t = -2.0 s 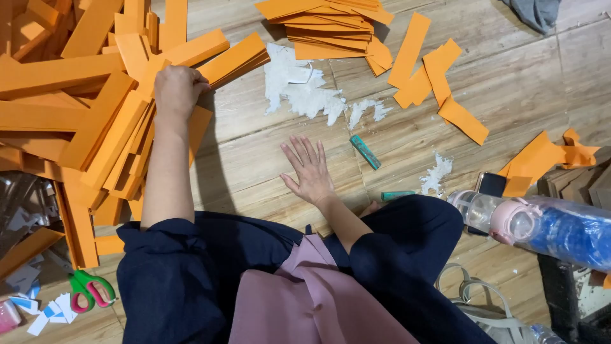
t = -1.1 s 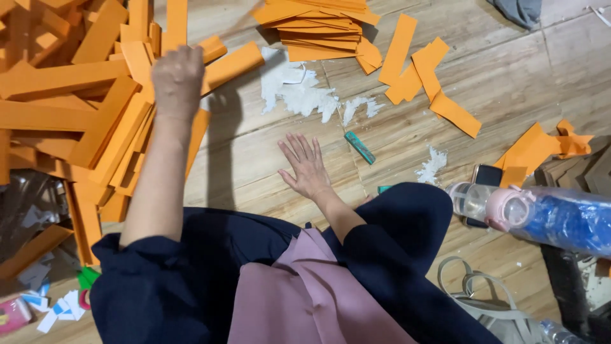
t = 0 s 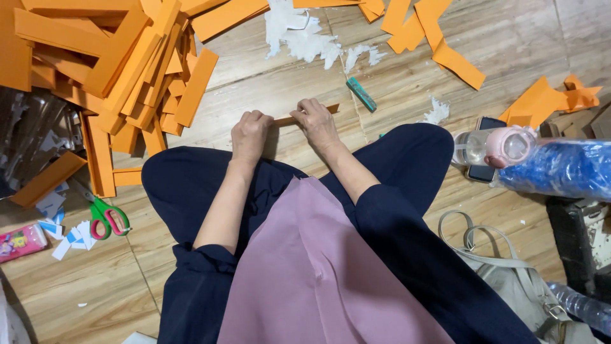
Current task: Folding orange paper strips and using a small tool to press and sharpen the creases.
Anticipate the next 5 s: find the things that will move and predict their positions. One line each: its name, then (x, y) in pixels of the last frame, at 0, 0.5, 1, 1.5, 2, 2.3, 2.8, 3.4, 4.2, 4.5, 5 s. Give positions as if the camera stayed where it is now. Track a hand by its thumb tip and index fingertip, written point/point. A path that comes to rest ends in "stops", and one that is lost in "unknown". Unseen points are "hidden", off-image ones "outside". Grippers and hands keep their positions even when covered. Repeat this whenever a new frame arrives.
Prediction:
left hand: (272, 121)/(269, 123) (271, 118)/(266, 122) (271, 125)/(269, 127) (270, 123)/(268, 125) (269, 123)/(258, 122) (298, 118)/(291, 115) (299, 118)/(290, 116) (301, 118)/(292, 117) (312, 111)/(302, 112) stops
right hand: (292, 118)/(293, 116) (292, 113)/(298, 117) (289, 117)/(294, 117) (292, 115)/(297, 117) (294, 117)/(299, 115) (295, 116)/(299, 113) (309, 110)/(312, 109) (323, 108)/(326, 106) (326, 107)/(330, 106) (327, 107)/(333, 105) (323, 134)/(324, 108)

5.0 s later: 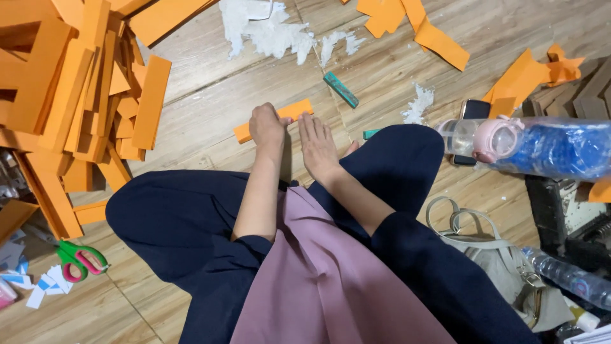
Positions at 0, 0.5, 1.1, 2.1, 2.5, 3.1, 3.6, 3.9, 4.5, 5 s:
orange paper strip: (274, 120) (274, 120) (272, 122) (248, 116) (252, 112) (252, 110) (252, 106) (253, 109) (251, 114) (249, 107)
small teal creasing tool: (341, 90) (341, 90) (341, 90) (341, 90) (341, 90) (284, 121) (255, 47) (286, 123) (294, 140) (252, 58)
left hand: (291, 122)/(277, 122) (290, 120)/(275, 117) (289, 121)/(275, 118) (251, 122)/(242, 97) (269, 131)/(253, 94) (270, 146)/(244, 89) (266, 147)/(242, 83) (265, 152)/(244, 88) (268, 154)/(240, 99) (264, 149)/(236, 90)
right hand: (305, 147)/(302, 119) (308, 148)/(311, 119) (315, 142)/(309, 118) (269, 141)/(268, 145) (310, 97)/(316, 82) (271, 128)/(268, 124) (240, 52)/(244, 49) (275, 130)/(274, 127) (283, 148)/(283, 143) (238, 64)/(239, 62)

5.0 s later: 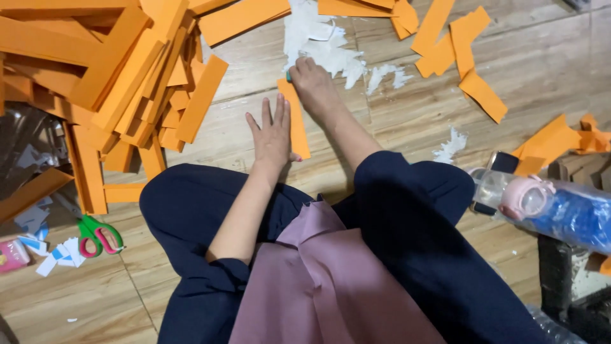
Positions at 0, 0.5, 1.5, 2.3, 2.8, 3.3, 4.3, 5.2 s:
orange paper strip: (295, 119) (295, 146) hidden hidden hidden hidden hidden hidden
orange paper strip: hidden hidden (242, 27) (253, 8) (252, 3) (319, 146) (315, 147) (313, 137)
small teal creasing tool: (307, 74) (370, 101) (405, 138) stops
left hand: (299, 161)/(286, 101) (300, 154)/(296, 125) (200, 94)/(200, 73) (225, 33)/(223, 29) (203, 19)/(214, 30) (294, 147)/(297, 145) (282, 151)/(281, 153) (281, 145)/(276, 145)
right hand: (295, 78)/(297, 77) (358, 112)/(363, 101) (291, 148)/(299, 115) (292, 134)/(296, 104) (292, 134)/(296, 104) (304, 143)/(307, 136) (308, 149)/(314, 151) (309, 135)/(312, 137)

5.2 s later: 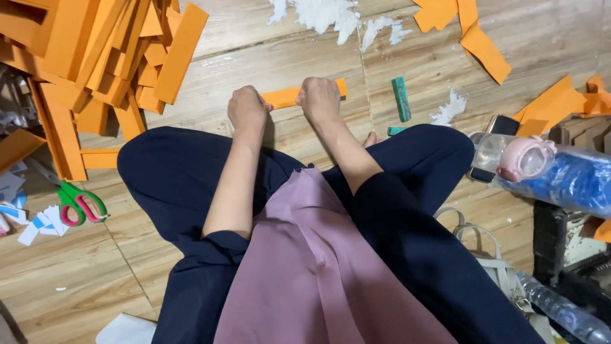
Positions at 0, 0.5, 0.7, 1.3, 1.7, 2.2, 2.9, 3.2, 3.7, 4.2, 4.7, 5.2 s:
orange paper strip: (302, 96) (309, 95) (311, 96) (309, 93) (307, 95) (306, 96) (308, 94) (308, 94) (309, 93) (305, 97) (305, 101) (289, 101)
left hand: (269, 108)/(264, 108) (304, 104)/(294, 101) (303, 107)/(292, 105) (302, 104)/(293, 102) (310, 102)/(304, 103) (322, 99)/(315, 100) (321, 98)/(315, 99) (321, 98)/(314, 99) (321, 98)/(314, 98) (319, 100)/(311, 97) (280, 113)/(279, 116) (222, 81)/(246, 54)
right hand: (299, 97)/(302, 98) (308, 105)/(310, 100) (318, 104)/(322, 102) (318, 97)/(323, 99) (328, 96)/(335, 96) (330, 96)/(336, 94) (342, 89)/(344, 93) (343, 88)/(346, 93) (364, 85)/(363, 87) (332, 119)/(328, 98) (327, 125)/(326, 101) (304, 121)/(309, 123)

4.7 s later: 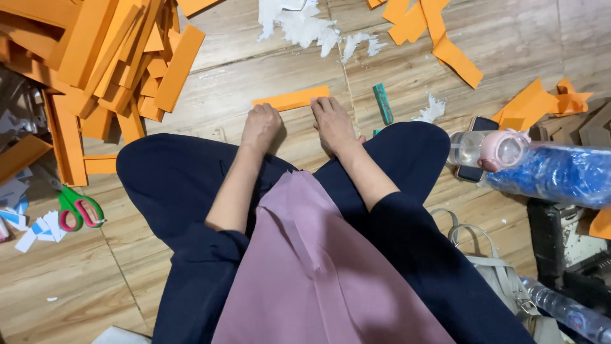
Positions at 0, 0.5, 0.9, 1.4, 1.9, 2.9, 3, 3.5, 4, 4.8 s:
orange paper strip: (291, 99) (275, 97) (279, 99) (281, 96) stops
small teal creasing tool: (383, 103) (383, 103) (383, 103) (363, 86) (300, 100) (290, 36) (295, 62) (313, 133) (313, 132) (294, 41)
left hand: (270, 114)/(270, 117) (215, 79)/(235, 51) (293, 118)/(286, 82) (290, 131)/(280, 75) (286, 128)/(270, 70) (288, 126)/(270, 63) (286, 127)/(270, 68) (284, 129)/(271, 72) (286, 129)/(276, 77) (287, 125)/(270, 68)
right hand: (315, 125)/(313, 104) (292, 120)/(297, 123) (290, 123)/(301, 126) (350, 92)/(358, 90) (287, 107)/(288, 103) (280, 42)/(283, 36) (283, 68)/(285, 61) (304, 133)/(300, 129) (302, 135)/(301, 131) (281, 42)/(280, 41)

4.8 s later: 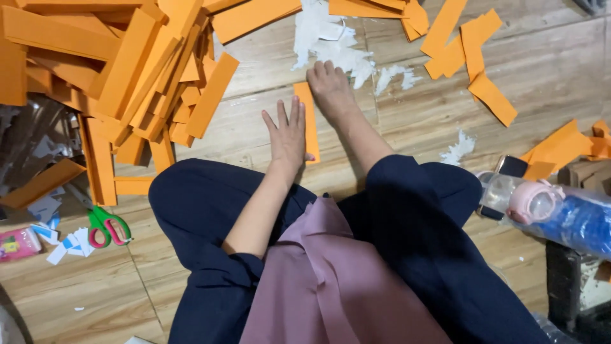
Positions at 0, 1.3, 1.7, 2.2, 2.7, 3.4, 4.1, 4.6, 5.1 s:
orange paper strip: (307, 123) (129, 76) stops
orange paper strip: hidden (263, 11) (263, 11) (266, 12) (265, 9) (269, 0) (310, 130) (302, 126) (328, 135)
orange paper strip: hidden hidden hidden hidden hidden (269, 17) (269, 17) (269, 3) (271, 30)
small teal creasing tool: (327, 75) (448, 137) stops
left hand: (313, 159)/(302, 104) (235, 81)/(233, 61) (235, 40)/(233, 24) (240, 37)/(235, 27) (239, 34)/(236, 25) (220, 12)/(234, 20) (276, 69)/(268, 44) (245, 28)/(253, 37) (291, 132)/(276, 114)
right hand: (316, 78)/(315, 78) (298, 138)/(312, 103) (304, 129)/(312, 98) (304, 129)/(311, 97) (305, 129)/(312, 97) (305, 128)/(313, 97) (316, 133)/(308, 130) (312, 123)/(299, 115) (333, 140)/(336, 140)

